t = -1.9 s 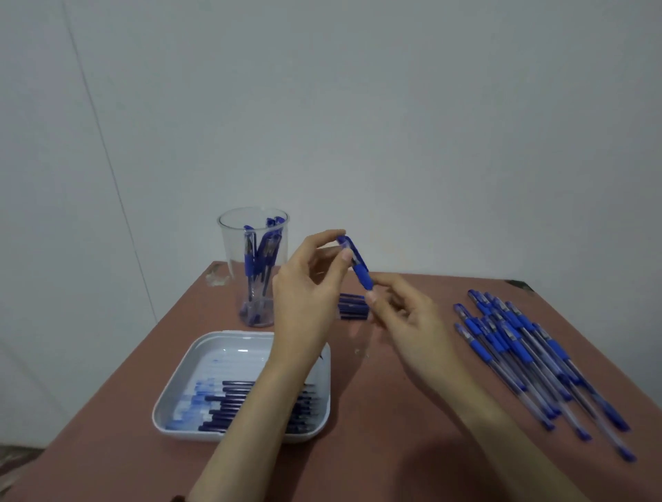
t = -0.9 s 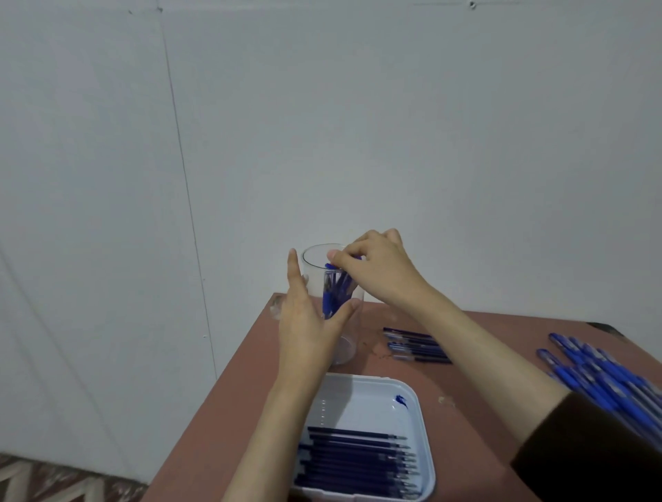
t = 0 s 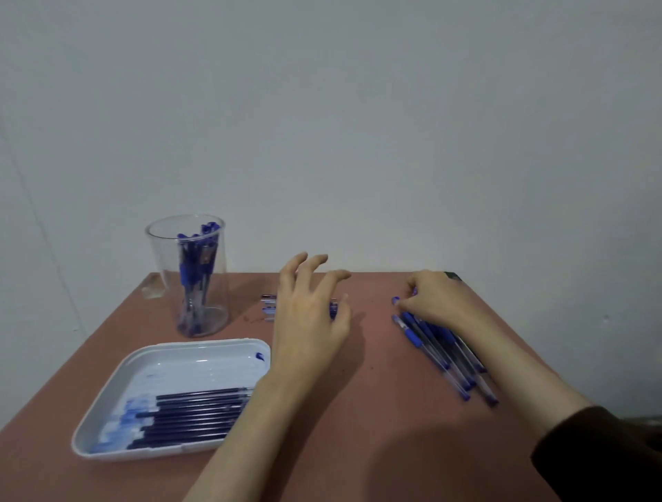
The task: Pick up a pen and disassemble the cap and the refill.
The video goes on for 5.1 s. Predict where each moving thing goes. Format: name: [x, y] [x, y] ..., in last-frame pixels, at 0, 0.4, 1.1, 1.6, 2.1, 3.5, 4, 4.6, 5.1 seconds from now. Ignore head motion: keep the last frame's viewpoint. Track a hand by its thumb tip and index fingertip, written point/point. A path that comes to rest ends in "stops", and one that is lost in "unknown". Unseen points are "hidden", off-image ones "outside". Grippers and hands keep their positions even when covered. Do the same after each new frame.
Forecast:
blue gel pen: [427, 354] [429, 354] [338, 304] [344, 307] [360, 301] [332, 318] [336, 317] [343, 300] [352, 296]
clear pen cap with blue clip: [399, 322] [396, 322] [314, 290] [308, 287] [302, 284] [331, 369] stops
metal pen tip cone: hidden hidden hidden hidden [338, 287] [309, 282] [310, 279] [312, 318] [313, 348]
blue ink refill: hidden hidden hidden hidden hidden hidden hidden [312, 284] [327, 276]
left hand: [340, 295]/[346, 278] [340, 298]/[346, 285] [302, 286]/[310, 274] [308, 285]/[314, 278] [290, 270]/[295, 285] [311, 272]/[307, 269] [311, 282]/[310, 258] [289, 269]/[287, 264] [317, 345]/[328, 339]
right hand: [402, 303]/[409, 308] [394, 318]/[411, 317] [310, 292]/[305, 285] [315, 287]/[307, 285] [346, 300]/[346, 287] [314, 292]/[299, 304] [317, 293]/[303, 301] [323, 297]/[321, 290] [334, 289]/[335, 283]

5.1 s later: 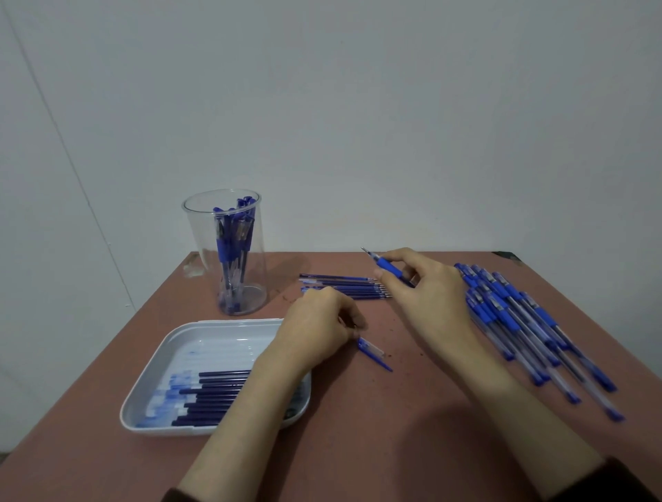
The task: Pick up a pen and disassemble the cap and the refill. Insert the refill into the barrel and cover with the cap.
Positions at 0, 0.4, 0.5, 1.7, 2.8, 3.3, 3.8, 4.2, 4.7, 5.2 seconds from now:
blue gel pen: [398, 274] [387, 280] [385, 280] [432, 270] [340, 312] [349, 303] [395, 282] [404, 275] [399, 276] [412, 273]
blue ink refill: [369, 253] [355, 260] [352, 260] [355, 277] [331, 280] [331, 280] hidden hidden hidden hidden
blue ink refill: hidden hidden hidden hidden [243, 369] [264, 331] [320, 230] [325, 238] [326, 238] [411, 267]
left hand: [358, 327]/[369, 322] [360, 262]/[364, 258] [354, 260]/[360, 258] [333, 271]/[360, 261] [255, 356]/[266, 350] [251, 332]/[272, 328] [316, 224]/[314, 216] [319, 229]/[317, 222] [324, 231]/[322, 224] [359, 272]/[374, 262]
right hand: [377, 267]/[377, 260] [360, 275]/[357, 267] [357, 276]/[355, 268] [415, 260]/[413, 259] [330, 315]/[315, 298] [339, 308]/[328, 293] [383, 283]/[375, 278] [393, 274]/[382, 268] [386, 277]/[375, 266] [405, 253]/[388, 248]

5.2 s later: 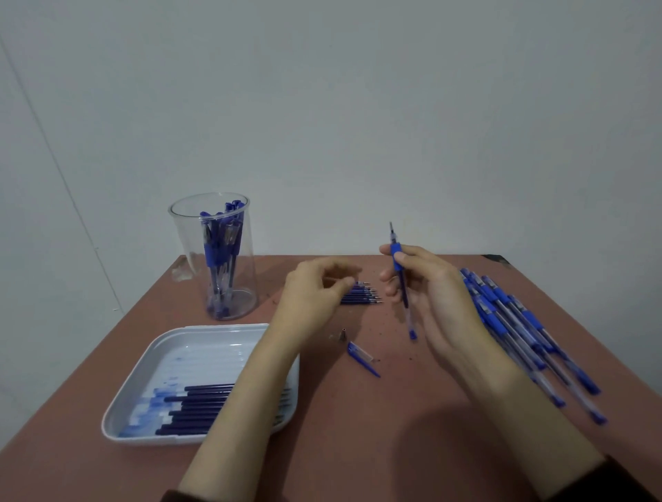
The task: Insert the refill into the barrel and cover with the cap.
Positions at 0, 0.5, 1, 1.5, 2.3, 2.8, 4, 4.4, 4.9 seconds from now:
blue gel pen: [401, 277] [402, 280] [387, 277] [374, 277] [374, 289] [373, 288] [386, 283] [390, 280] [393, 281]
clear pen cap with blue clip: [363, 358] [363, 358] [363, 358] [363, 358] [363, 358] [363, 358] [363, 358] [367, 343] [340, 286]
metal pen tip cone: [343, 335] [344, 332] [344, 255] [349, 258] [348, 255] [349, 253] [369, 261] [374, 262] [359, 277]
blue ink refill: [400, 271] [401, 274] [358, 263] hidden hidden hidden hidden hidden hidden
left hand: [349, 276]/[364, 266] [351, 316]/[358, 311] [342, 255]/[345, 248] [351, 258]/[345, 237] [358, 248]/[369, 253] [359, 249]/[364, 252] [365, 286]/[363, 266] [365, 348]/[368, 337] [346, 294]/[339, 281]
right hand: [394, 257]/[377, 252] [394, 259]/[377, 252] [373, 275]/[363, 266] [369, 272]/[365, 273] [362, 271]/[353, 270] [363, 268]/[354, 267] [383, 276]/[375, 278] [388, 273]/[382, 273] [380, 281]/[371, 279]

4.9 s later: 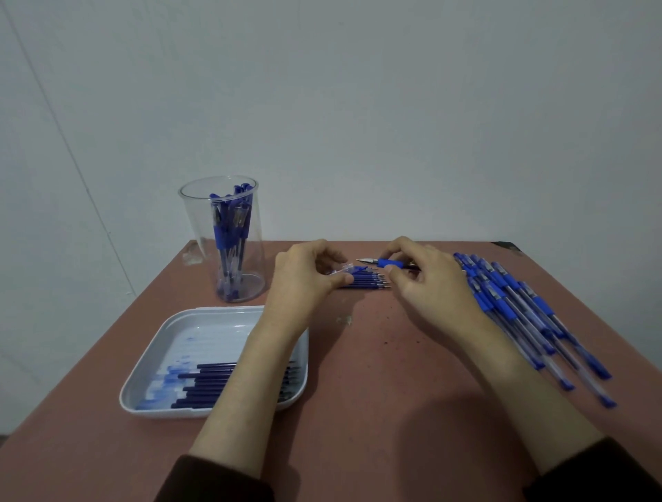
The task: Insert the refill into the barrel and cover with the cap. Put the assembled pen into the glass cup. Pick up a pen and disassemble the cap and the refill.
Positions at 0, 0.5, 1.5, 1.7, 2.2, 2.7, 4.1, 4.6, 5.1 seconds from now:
blue gel pen: [400, 265] [394, 272] [392, 274] [386, 276] [267, 151] [207, 201] hidden hidden hidden
clear pen cap with blue clip: [348, 270] [352, 273] [356, 273] [351, 274] [252, 81] [195, 151] hidden hidden hidden
blue gel pen: hidden hidden hidden hidden [427, 292] [427, 292] [483, 303] [475, 293] [376, 265]
clear pen cap with blue clip: hidden hidden hidden hidden hidden [414, 267] [452, 273] [443, 274] [338, 253]
left hand: [353, 278]/[346, 264] [354, 279]/[353, 269] [371, 280]/[370, 272] [367, 278]/[367, 269] [231, 204]/[165, 155] [233, 237]/[169, 179] [392, 272]/[406, 268] [383, 270]/[397, 264] [336, 249]/[340, 228]
right hand: [387, 264]/[378, 262] [381, 272]/[371, 271] [379, 279]/[371, 271] [372, 280]/[363, 270] [255, 136]/[253, 109] [196, 167]/[198, 167] [470, 282]/[476, 290] [459, 274]/[476, 293] [357, 268]/[353, 268]

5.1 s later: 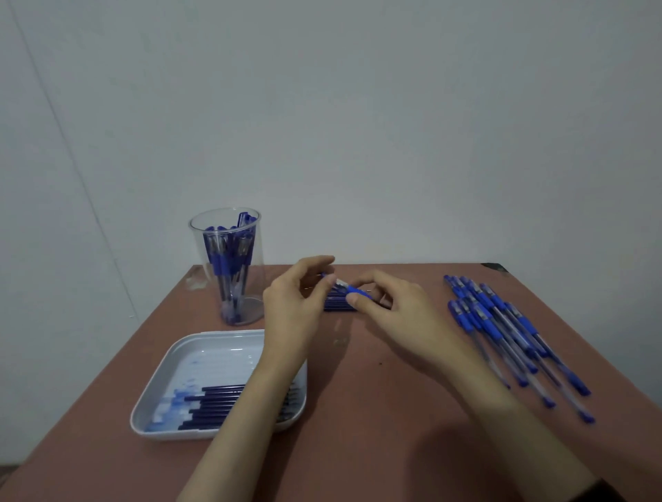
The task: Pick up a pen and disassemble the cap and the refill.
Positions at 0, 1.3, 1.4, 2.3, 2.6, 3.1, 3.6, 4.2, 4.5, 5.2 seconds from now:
blue gel pen: [364, 297] [401, 302] [394, 300] [373, 318] [391, 302] [367, 307] [389, 300] [394, 298] [379, 301] [373, 310]
clear pen cap with blue clip: [333, 282] [372, 371] stops
metal pen tip cone: hidden [374, 284] [368, 283] [355, 279] [374, 262] [351, 284] [353, 314] [355, 345] stops
blue ink refill: hidden hidden hidden hidden hidden hidden [364, 280] [373, 275] [358, 281] [337, 282]
left hand: [332, 276]/[335, 257] [367, 352]/[368, 346] [369, 341]/[368, 328] [357, 274]/[353, 263] [349, 279]/[345, 255] [356, 280]/[354, 269] [331, 270]/[329, 277] [349, 340]/[368, 325] [360, 286]/[360, 279] [341, 279]/[343, 266]
right hand: [352, 293]/[348, 294] [383, 295]/[380, 291] [377, 293]/[373, 290] [357, 287]/[348, 294] [380, 275]/[372, 277] [357, 293]/[354, 292] [372, 292]/[375, 285] [379, 287]/[380, 283] [366, 294]/[363, 288] [359, 303]/[356, 297]

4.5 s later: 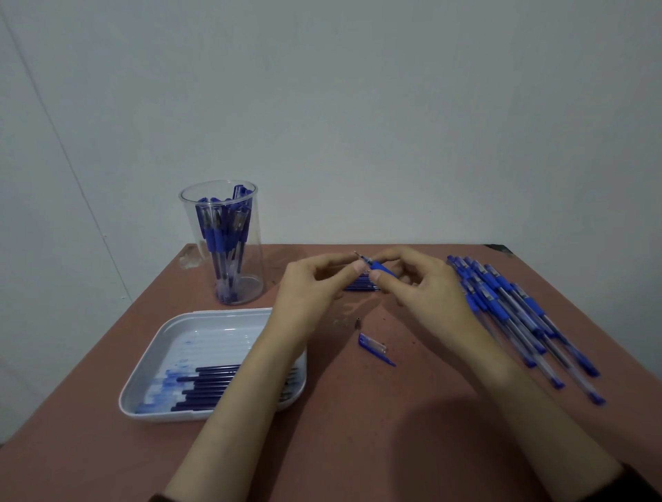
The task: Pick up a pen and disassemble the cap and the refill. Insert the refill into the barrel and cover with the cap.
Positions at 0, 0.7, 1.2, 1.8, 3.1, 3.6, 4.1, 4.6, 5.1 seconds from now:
blue gel pen: [390, 273] [384, 283] [404, 272] [409, 269] [363, 299] [392, 277] [393, 274] [393, 276] [387, 272]
blue ink refill: [362, 258] [340, 258] [340, 252] [351, 271] [339, 270] [339, 270] [339, 270] [339, 270] hidden
blue ink refill: hidden hidden hidden hidden [265, 307] [315, 233] [315, 236] [316, 238] [359, 253]
left hand: [364, 263]/[364, 255] [344, 255]/[347, 242] [340, 257]/[347, 240] [341, 275]/[348, 268] [283, 292]/[280, 292] [310, 226]/[297, 216] [307, 226]/[294, 216] [309, 229]/[296, 219] [356, 251]/[353, 244]
right hand: [370, 272]/[367, 265] [363, 281]/[359, 274] [386, 269]/[384, 265] [390, 267]/[387, 262] [346, 300]/[341, 299] [374, 276]/[370, 274] [373, 274]/[370, 268] [371, 276]/[371, 268] [369, 269]/[365, 261]

